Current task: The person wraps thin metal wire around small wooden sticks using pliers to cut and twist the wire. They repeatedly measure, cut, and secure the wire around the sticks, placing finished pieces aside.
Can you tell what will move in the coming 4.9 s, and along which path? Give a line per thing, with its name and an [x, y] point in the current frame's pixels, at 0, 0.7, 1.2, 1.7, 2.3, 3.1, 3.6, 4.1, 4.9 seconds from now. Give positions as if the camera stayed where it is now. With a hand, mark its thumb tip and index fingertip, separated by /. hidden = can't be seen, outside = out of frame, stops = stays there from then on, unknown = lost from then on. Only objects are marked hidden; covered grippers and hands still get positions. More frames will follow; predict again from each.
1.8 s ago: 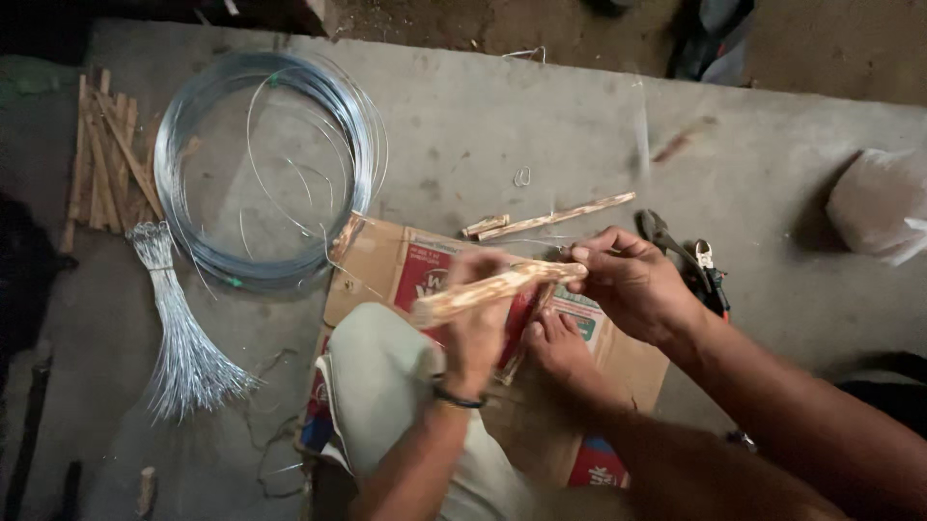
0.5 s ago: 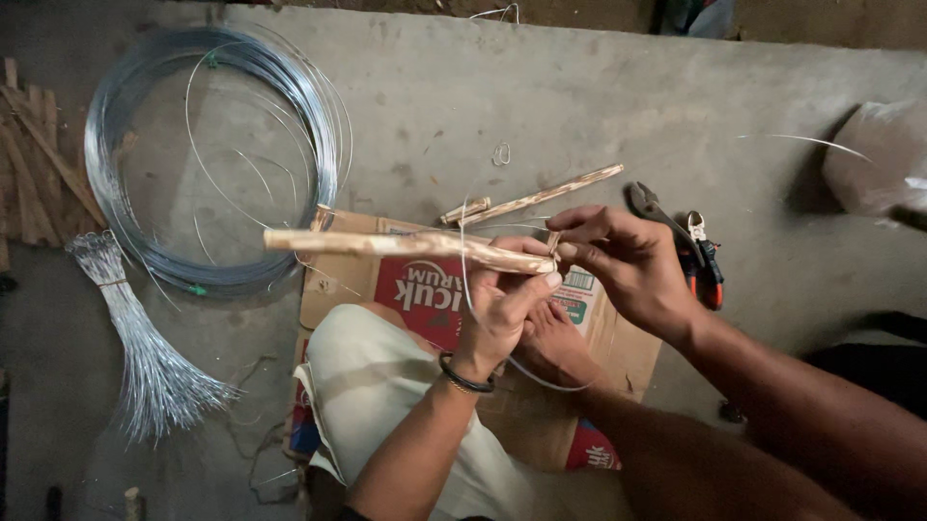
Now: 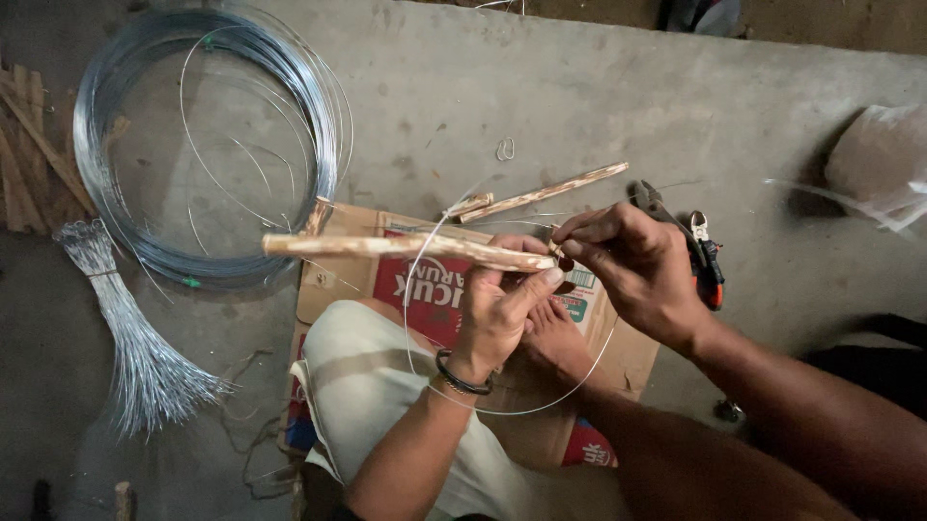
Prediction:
long peeled wooden stick: [413, 246] [427, 214] [425, 220] [426, 226] [424, 221] [425, 223] [424, 225] [428, 227] [437, 238]
orange-handled wire cutters: [705, 260] [705, 260] [705, 260] [705, 260] [705, 260] [709, 245] [714, 262] [698, 295] [614, 280]
short wooden stick: hidden hidden [920, 275] [744, 214] [747, 213] [756, 205] [773, 162] [781, 177] [757, 219]
thin wire strand: [514, 412] [502, 411] [504, 437] [511, 418] [514, 355] [498, 332] [501, 368] [506, 389] [517, 424]
left hand: [551, 271]/[546, 257] [547, 274]/[549, 264] [554, 281]/[547, 266] [558, 281]/[542, 270] [534, 263]/[518, 257] [535, 263]/[518, 255] [540, 265]/[520, 253] [555, 276]/[537, 256] [567, 290]/[567, 279]
right hand: [575, 247]/[586, 249] [573, 251]/[580, 250] [580, 257]/[596, 258] [578, 261]/[572, 252] [686, 245]/[693, 238] [678, 268]/[721, 226] [698, 286]/[724, 267] [694, 311]/[682, 306] [625, 323]/[616, 276]

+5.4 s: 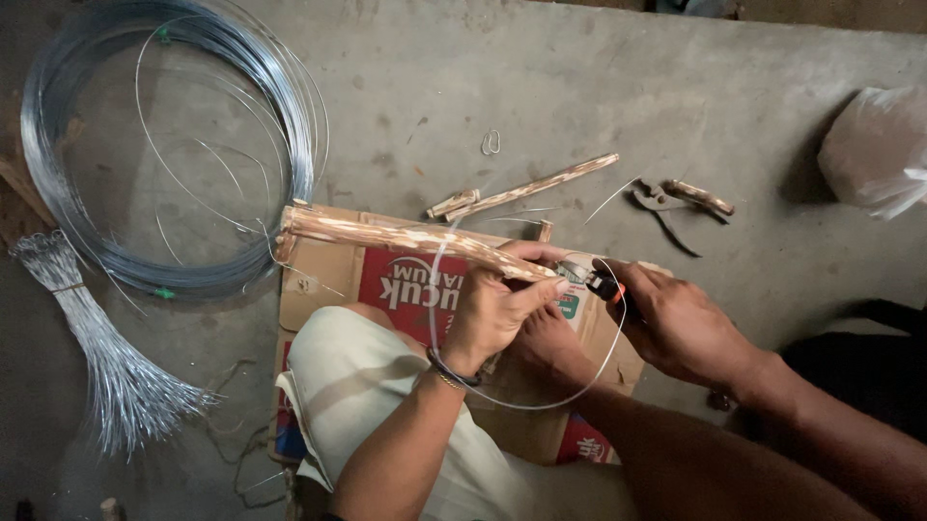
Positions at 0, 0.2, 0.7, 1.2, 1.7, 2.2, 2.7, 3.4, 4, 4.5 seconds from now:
long peeled wooden stick: [423, 237] [426, 236] [434, 236] [441, 238] [445, 229] [451, 222] [458, 220] [454, 214] [412, 205] [451, 203]
orange-handled wire cutters: [600, 284] [602, 285] [609, 289] [610, 293] [605, 294] [606, 294] [604, 296] [609, 299] [645, 268] [698, 223]
short wooden stick: [700, 197] [698, 203] [705, 205] [706, 205] [706, 204] [717, 208] [722, 206] [722, 208] [711, 200] [728, 207]
thin wire strand: [521, 407] [524, 409] [527, 409] [516, 423] [519, 402] [509, 416] [521, 399] [529, 406] [581, 367] [694, 265]
left hand: [562, 285]/[563, 261] [563, 286]/[565, 261] [566, 287]/[566, 260] [569, 292]/[570, 280] [570, 294]/[575, 268] [575, 295]/[571, 268] [575, 296]/[574, 272] [576, 297]/[579, 264] [539, 272]/[533, 241] [559, 286]/[553, 260]
right hand: [616, 312]/[609, 267] [615, 310]/[611, 267] [616, 312]/[613, 269] [607, 316]/[612, 282] [606, 317]/[611, 285] [610, 316]/[614, 279] [609, 318]/[613, 283] [606, 325]/[611, 300] [630, 290]/[637, 261] [680, 257]/[672, 245]

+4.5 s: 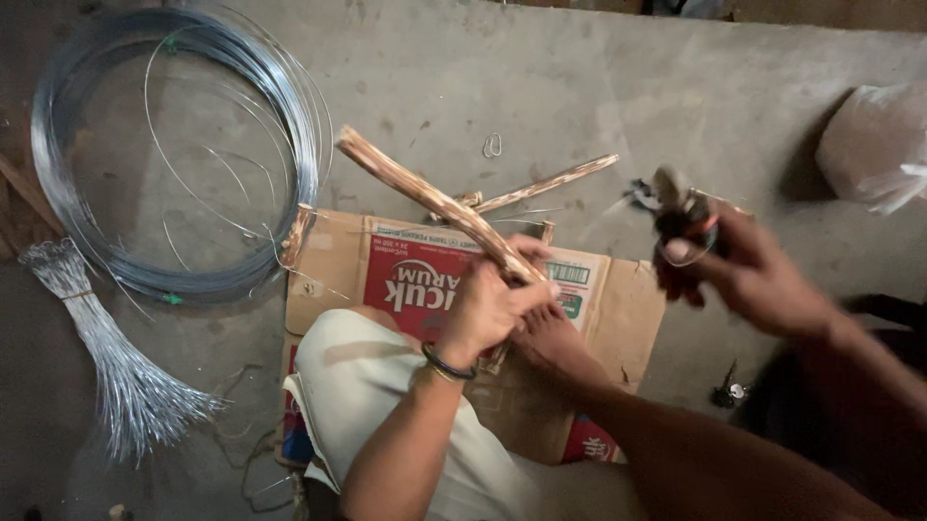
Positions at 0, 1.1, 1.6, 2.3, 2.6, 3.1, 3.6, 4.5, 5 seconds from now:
long peeled wooden stick: [446, 207] [68, 312] [381, 192] [408, 183] [413, 178] [441, 190] [503, 222] [511, 217] [519, 216]
orange-handled wire cutters: [684, 220] [685, 243] [628, 301] stops
dark metal pliers: [645, 197] [645, 197] [645, 197] [646, 195] [611, 261] [594, 269] [595, 256] [600, 268] [601, 277]
short wooden stick: [720, 204] hidden hidden [750, 167] [775, 225] hidden hidden hidden hidden
thin wire strand: [684, 262] [447, 61] stops
left hand: [555, 287]/[549, 261] [206, 302]/[175, 269] [506, 222]/[492, 203] [532, 251]/[517, 230] [539, 265]/[522, 238] [539, 262]/[527, 240] [551, 283]/[557, 259] [558, 295]/[564, 268] [562, 296]/[569, 272]
right hand: [675, 255]/[667, 243] [505, 316]/[514, 291] [502, 316]/[514, 291] [527, 294]/[539, 275] [633, 277]/[638, 275] [644, 299]/[608, 241] [646, 264]/[608, 223] [661, 265]/[603, 235] [652, 277]/[607, 246]

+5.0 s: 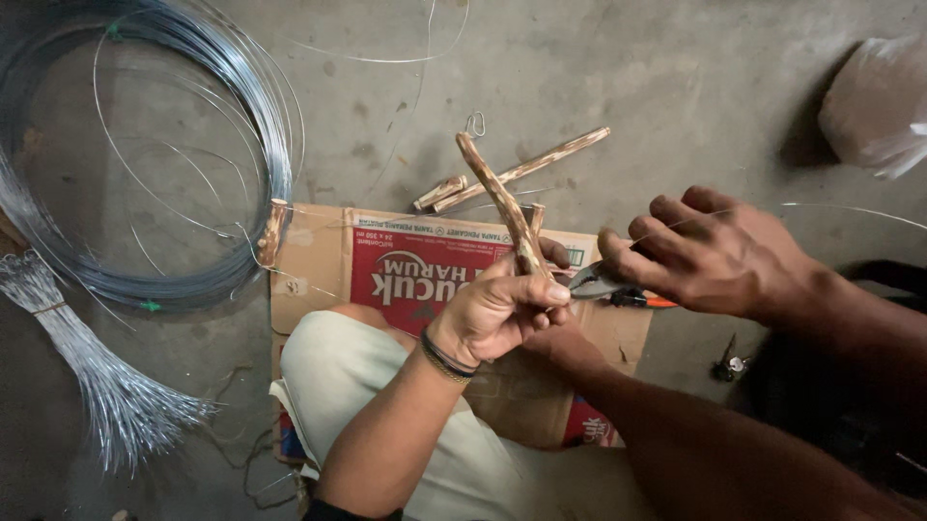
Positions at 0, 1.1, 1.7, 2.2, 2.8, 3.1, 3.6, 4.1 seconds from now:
long peeled wooden stick: [508, 207] [456, 351] [528, 348] [538, 237] [542, 227] [532, 225] [515, 305] [536, 233]
dark metal pliers: [600, 281] [604, 255] [608, 238] [608, 234] [618, 251] [622, 223] [597, 223] [603, 249]
short wooden stick: hidden hidden hidden hidden [654, 318] [680, 343] [785, 267] hidden
left hand: [555, 289]/[562, 263] [560, 268]/[567, 257] [517, 229]/[541, 203] [555, 232]/[563, 208] [552, 226]/[564, 207] [544, 218]/[553, 198] [547, 222]/[549, 210] [553, 231]/[555, 211]
right hand: [646, 266]/[600, 235] [632, 275]/[625, 246] [625, 265]/[628, 220] [613, 270]/[627, 239] [644, 289]/[628, 245] [661, 245]/[645, 177] [636, 234]/[619, 186] [600, 276]/[609, 278]

